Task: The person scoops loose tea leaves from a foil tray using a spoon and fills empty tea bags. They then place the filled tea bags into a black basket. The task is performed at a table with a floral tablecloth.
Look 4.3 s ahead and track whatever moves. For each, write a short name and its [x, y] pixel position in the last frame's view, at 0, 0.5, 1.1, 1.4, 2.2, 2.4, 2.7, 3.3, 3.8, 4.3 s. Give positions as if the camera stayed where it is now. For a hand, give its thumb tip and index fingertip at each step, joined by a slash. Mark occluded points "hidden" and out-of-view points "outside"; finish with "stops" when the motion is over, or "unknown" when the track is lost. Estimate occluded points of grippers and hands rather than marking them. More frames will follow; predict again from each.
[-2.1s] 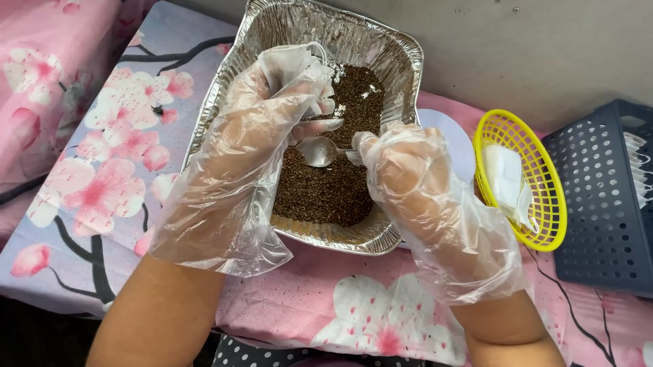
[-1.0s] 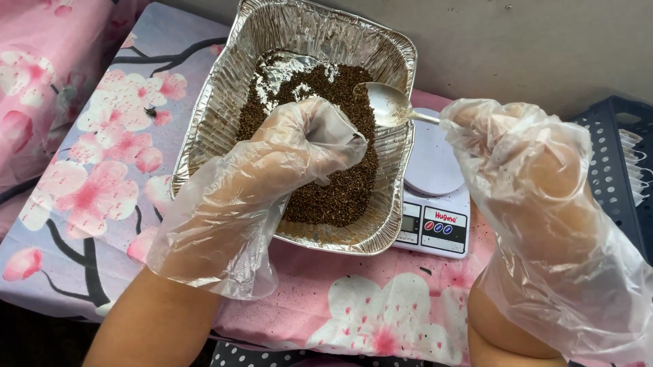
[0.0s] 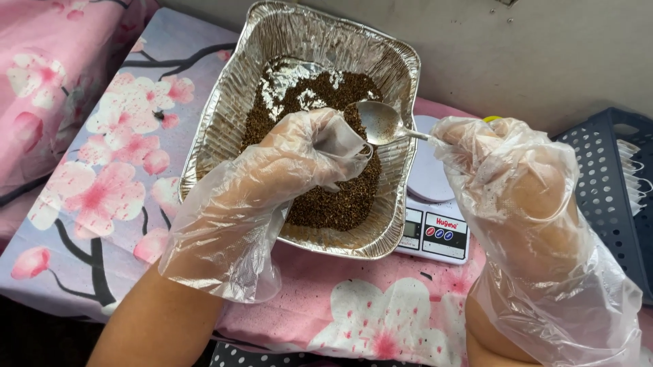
metal spoon: [402, 131] [411, 126] [416, 126] [414, 121] [333, 176] [341, 182] [361, 184] stops
white tea bag: [340, 137] [341, 134] [342, 137] [340, 137] [317, 75] [329, 93] [359, 133] [370, 149] [357, 134] [369, 138]
left hand: [360, 163]/[343, 159] [351, 164]/[343, 146] [346, 171]/[341, 157] [345, 172]/[351, 150] [339, 103]/[346, 61] [361, 115]/[341, 123] [381, 155]/[353, 167] [358, 127]/[410, 135] [373, 149]/[344, 157] [277, 131]/[312, 123]
right hand: [486, 167]/[499, 185] [549, 174]/[510, 162] [621, 202]/[585, 205] [629, 194]/[592, 206] [376, 175]/[375, 174] [375, 162]/[376, 152] [400, 142]/[404, 119] [403, 133]/[408, 140] [382, 131]/[377, 127] [386, 123]/[377, 141]

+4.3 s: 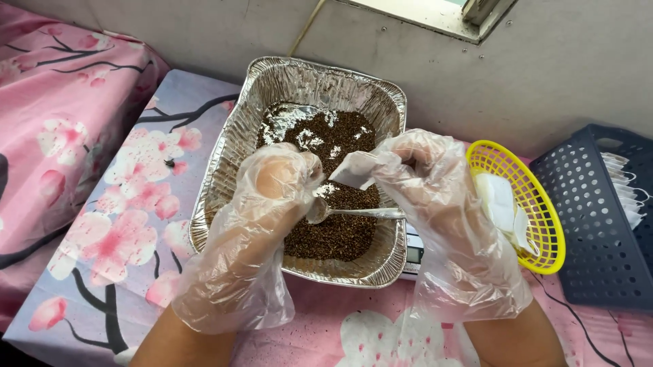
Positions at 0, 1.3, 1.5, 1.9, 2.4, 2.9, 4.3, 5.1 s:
white tea bag: [354, 170] [360, 167] [359, 169] [342, 170] [359, 187] [548, 196] [475, 190] [499, 193]
left hand: [273, 169]/[305, 160] [331, 164]/[296, 184] [325, 191]/[329, 167] [349, 186]/[345, 177] [352, 204]/[348, 202] [341, 293]/[330, 280] [338, 269]/[375, 290] [258, 196]/[291, 211]
right hand: [367, 156]/[362, 172] [380, 156]/[380, 165] [374, 152]/[382, 161] [348, 171]/[358, 152] [357, 173]/[371, 179] [582, 182]/[570, 193] [488, 181]/[477, 202] [518, 173]/[513, 209]

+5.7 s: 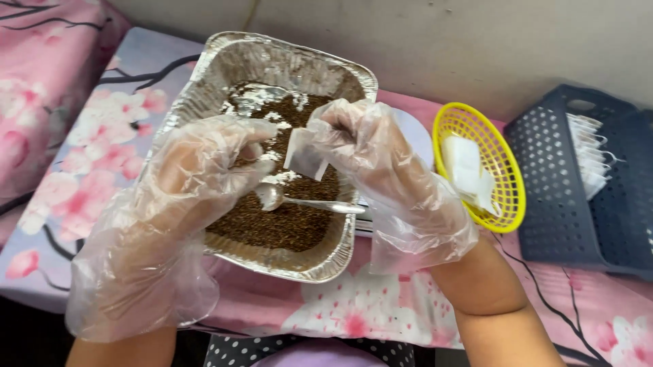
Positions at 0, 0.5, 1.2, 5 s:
white tea bag: [306, 154] [247, 142] [280, 160] [591, 190]
left hand: [270, 161]/[272, 129] [288, 161]/[272, 169] [293, 184]/[269, 194] unknown
right hand: [302, 132]/[309, 159] [282, 125]/[280, 135] [316, 164]/[331, 152] outside/[593, 184]

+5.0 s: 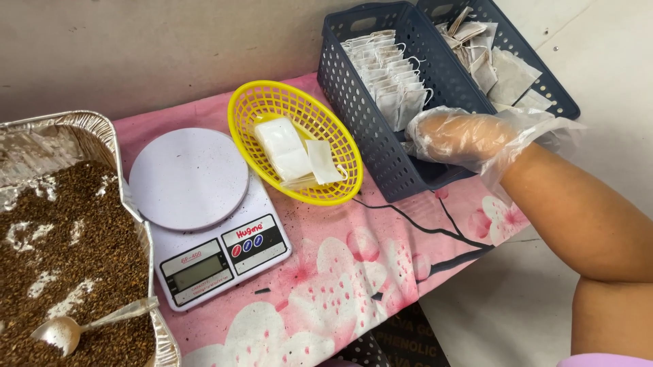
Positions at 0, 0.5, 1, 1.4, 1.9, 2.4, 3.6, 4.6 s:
white tea bag: [323, 161] [323, 161] [317, 161] [307, 163] [311, 160] [306, 151] [297, 150] [323, 116]
right hand: [492, 111]/[416, 98] [370, 163]/[368, 149] [336, 158]/[335, 149] [337, 143]/[328, 138] [312, 164]/[305, 155] [308, 165]/[306, 161] [311, 143]/[312, 140] [346, 126]/[359, 113]

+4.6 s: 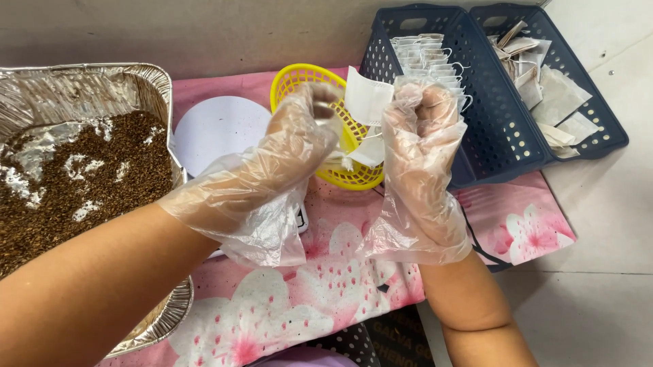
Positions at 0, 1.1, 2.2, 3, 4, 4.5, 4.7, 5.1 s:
metal spoon: hidden [67, 281] [149, 162] [68, 191] [16, 206] [5, 207] [19, 204] outside
white tea bag: [367, 98] [34, 169] outside [15, 232] [8, 223] outside outside outside
white tea bag: [369, 150] [356, 150] stops
left hand: [332, 127]/[337, 101] [40, 165]/outside outside outside outside/[4, 202] outside [33, 243]/outside [41, 227]/outside
right hand: [391, 103]/[406, 93] [68, 165]/[84, 132] [266, 165]/[230, 141] [208, 141]/[144, 151] [135, 174]/[198, 198] [126, 186]/[183, 216] [146, 188]/[173, 198] [101, 190]/[157, 220]

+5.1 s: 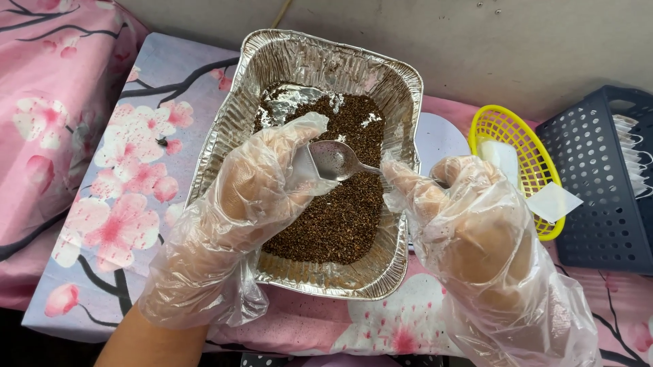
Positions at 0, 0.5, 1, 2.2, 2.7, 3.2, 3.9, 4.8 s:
metal spoon: [362, 167] [363, 168] [362, 171] [362, 171] [350, 176] [329, 195] [385, 165] [382, 185]
white tea bag: [303, 169] [306, 167] [302, 168] [297, 179] [264, 142] [256, 136] [290, 171] [307, 201]
left hand: [332, 180]/[317, 124] [335, 198]/[322, 121] [333, 191]/[322, 132] [317, 180]/[322, 168] [299, 156]/[296, 133] [273, 158]/[285, 123] [319, 187]/[310, 186] [334, 220]/[314, 205]
right hand: [391, 169]/[452, 212] [390, 170]/[446, 214] [399, 179]/[424, 197] [403, 165]/[450, 182] [412, 161]/[438, 146] [343, 190]/[358, 199] [425, 176]/[418, 152] [422, 192]/[425, 189]

